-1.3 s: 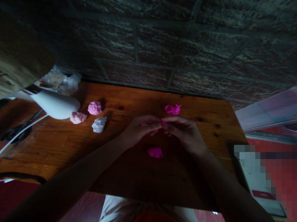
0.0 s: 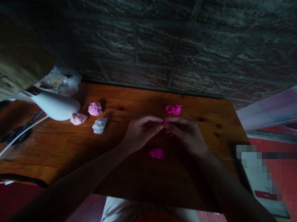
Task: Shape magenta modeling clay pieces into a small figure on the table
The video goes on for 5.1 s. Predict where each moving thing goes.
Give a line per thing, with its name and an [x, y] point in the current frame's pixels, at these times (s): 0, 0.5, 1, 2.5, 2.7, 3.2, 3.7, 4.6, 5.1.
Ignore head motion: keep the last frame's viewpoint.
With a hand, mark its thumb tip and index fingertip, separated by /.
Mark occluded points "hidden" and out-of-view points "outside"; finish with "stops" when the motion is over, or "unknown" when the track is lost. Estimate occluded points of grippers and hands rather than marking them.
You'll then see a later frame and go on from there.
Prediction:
large magenta clay lump: [157, 154] [157, 154] [155, 154] [160, 129] [159, 130] [167, 156] [165, 151] stops
small magenta clay figure: [165, 121] [165, 121] [159, 123] hidden hidden [156, 126] stops
tiny magenta clay piece: hidden hidden hidden hidden hidden [182, 111] [183, 113] [165, 135] [166, 133]
left hand: [163, 126]/[163, 123] [165, 127]/[163, 124] [157, 124]/[158, 124] [163, 135]/[163, 127] [163, 136]/[162, 128] [166, 163]/[172, 155] [167, 142]/[166, 139] [149, 116]/[150, 118] [153, 117]/[153, 119]
right hand: [163, 126]/[162, 122] [163, 125]/[163, 120] [157, 157]/[156, 149] [167, 133]/[164, 131] [168, 134]/[163, 132] [182, 113]/[179, 111] [185, 115]/[181, 111] [162, 136]/[164, 138] [163, 134]/[164, 135]

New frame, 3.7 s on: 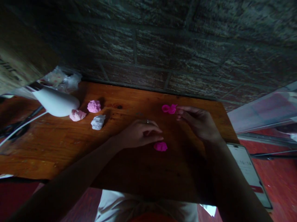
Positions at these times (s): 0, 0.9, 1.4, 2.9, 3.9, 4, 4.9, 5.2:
small magenta clay figure: [152, 123] [152, 123] [152, 123] [152, 123] [151, 113] [151, 111] [153, 115] [151, 114]
tiny magenta clay piece: [177, 110] [160, 130] [161, 129] [163, 124] [158, 124] stops
left hand: [162, 138]/[161, 135] [146, 114]/[146, 116] [149, 114]/[149, 117] [150, 120]/[151, 120] [151, 116]/[152, 115] [151, 116]/[152, 115] [153, 119]/[155, 118] [153, 117]/[153, 117]
right hand: [178, 111]/[175, 109] [157, 131]/[160, 134] [159, 129]/[160, 131] [160, 123]/[162, 124] [157, 126]/[154, 121] [156, 125]/[155, 123] [158, 124]/[156, 118] [156, 129]/[155, 121]

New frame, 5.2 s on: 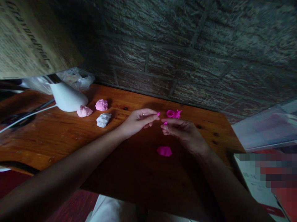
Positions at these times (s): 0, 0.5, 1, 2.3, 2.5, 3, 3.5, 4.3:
right hand: [163, 127]/[162, 121] [164, 124]/[162, 125] [165, 124]/[162, 118] [163, 126]/[161, 121] [161, 128]/[159, 127] [163, 127]/[160, 123] [167, 121]/[163, 121] [167, 121]/[165, 121]

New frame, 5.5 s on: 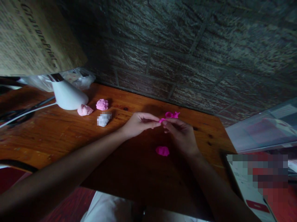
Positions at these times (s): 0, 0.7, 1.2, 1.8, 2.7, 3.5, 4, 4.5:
large magenta clay lump: [162, 150] [162, 150] [162, 150] [162, 150] [162, 150] [162, 150] [162, 150] [162, 138]
small magenta clay figure: [161, 121] [161, 120] [162, 121] [163, 119] [163, 119] [162, 121] [158, 122] [156, 125]
left hand: [160, 125]/[162, 122] [162, 126]/[162, 121] [162, 125]/[161, 121] [162, 122]/[162, 120] [162, 122]/[161, 121] [163, 125]/[163, 121] [160, 125]/[159, 122] [155, 128]/[158, 129]
right hand: [162, 122]/[163, 120] [162, 123]/[161, 122] [161, 124]/[161, 122] [163, 122]/[162, 120] [165, 124]/[162, 120] [164, 125]/[162, 122] [162, 158]/[159, 144] [161, 146]/[157, 138]

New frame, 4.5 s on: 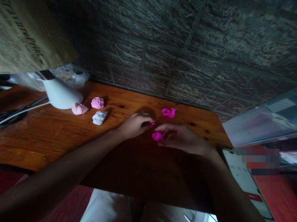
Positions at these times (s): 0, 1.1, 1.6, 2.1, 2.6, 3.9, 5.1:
large magenta clay lump: [158, 136] [157, 117] [157, 117] [156, 128] [141, 112] hidden hidden
small magenta clay figure: [153, 123] hidden hidden hidden [151, 122] [160, 120] [158, 119]
tiny magenta clay piece: hidden hidden hidden [176, 113] [169, 113] [174, 112] [175, 110]
left hand: [152, 126]/[155, 126] [158, 120]/[160, 114] [158, 124]/[159, 117] [159, 129]/[159, 128] [144, 113]/[145, 113] [160, 123]/[161, 120] [162, 126]/[161, 120]
right hand: [157, 144]/[153, 135] [160, 122]/[161, 116] [161, 122]/[160, 121] [174, 112]/[176, 114] [170, 114]/[168, 111] [174, 113]/[172, 115] [175, 112]/[173, 109]

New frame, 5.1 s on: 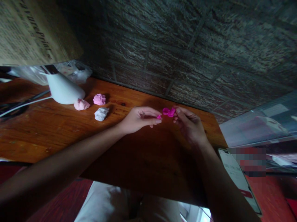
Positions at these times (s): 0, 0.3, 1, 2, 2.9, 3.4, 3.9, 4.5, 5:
small magenta clay figure: [159, 117] [156, 112] [161, 102] [159, 119] stops
tiny magenta clay piece: [176, 109] [180, 108] [194, 103] [172, 117] [166, 121] [168, 121] [169, 118] stops
left hand: [164, 124]/[162, 118] [161, 117]/[159, 113] [166, 107]/[161, 104] [163, 124]/[158, 120] [163, 123]/[159, 120] [163, 124]/[159, 120] [163, 124]/[162, 118] [164, 123]/[162, 120] [162, 121]/[161, 119]
right hand: [176, 110]/[174, 108] [180, 109]/[179, 107] [195, 104]/[193, 101] [172, 118]/[168, 118] [168, 119]/[162, 122] [168, 118]/[164, 121] [169, 119]/[164, 119] [166, 120]/[166, 122] [169, 120]/[164, 118]

